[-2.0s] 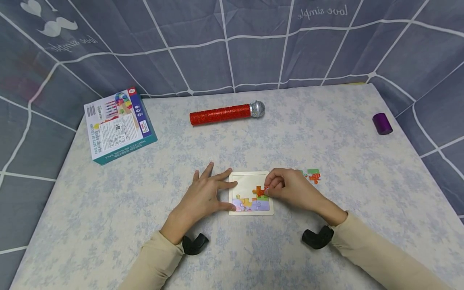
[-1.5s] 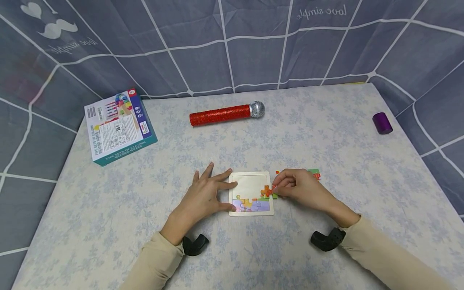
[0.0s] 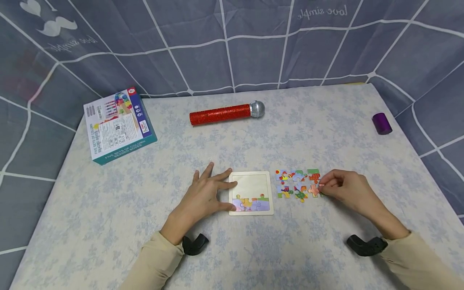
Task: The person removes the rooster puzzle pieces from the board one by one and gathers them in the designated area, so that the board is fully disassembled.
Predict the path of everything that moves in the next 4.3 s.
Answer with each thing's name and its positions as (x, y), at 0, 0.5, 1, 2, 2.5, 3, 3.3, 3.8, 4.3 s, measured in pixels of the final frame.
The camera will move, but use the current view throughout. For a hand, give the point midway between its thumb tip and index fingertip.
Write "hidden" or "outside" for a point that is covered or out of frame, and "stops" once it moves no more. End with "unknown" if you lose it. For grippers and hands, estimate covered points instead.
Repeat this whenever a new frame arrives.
lavender and pink puzzle piece: (237, 205) (237, 205) (237, 205) (237, 205) (237, 205) (237, 205) (238, 206) (252, 207) (283, 216)
right hand: (318, 187) (316, 186) (276, 193) (241, 205) (241, 206) (241, 207) (240, 205) (255, 205) (286, 213)

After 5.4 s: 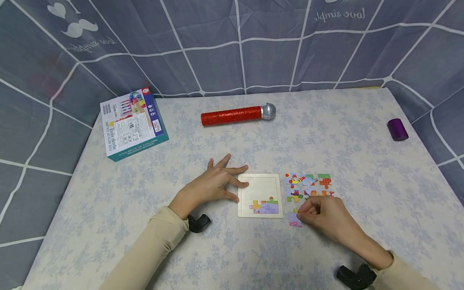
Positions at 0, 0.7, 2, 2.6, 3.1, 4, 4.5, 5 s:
yellow and lavender puzzle piece: (257, 207) (257, 207) (258, 208) (271, 206) (305, 215) (316, 219) stops
right hand: (297, 217) (271, 204) (264, 208) (278, 206) (310, 213) (318, 217) (302, 205) (273, 202)

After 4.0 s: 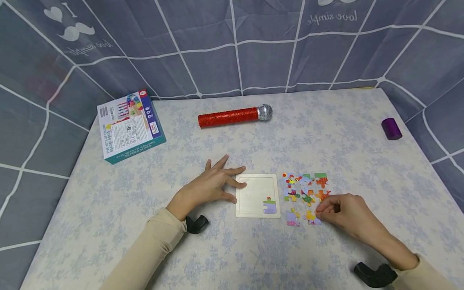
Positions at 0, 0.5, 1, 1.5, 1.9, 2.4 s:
lavender and green puzzle piece: (270, 207) (270, 207) (270, 207) (270, 207) (272, 206) (310, 211)
right hand: (315, 216) (299, 204) (270, 202) (270, 202) (273, 201) (306, 202)

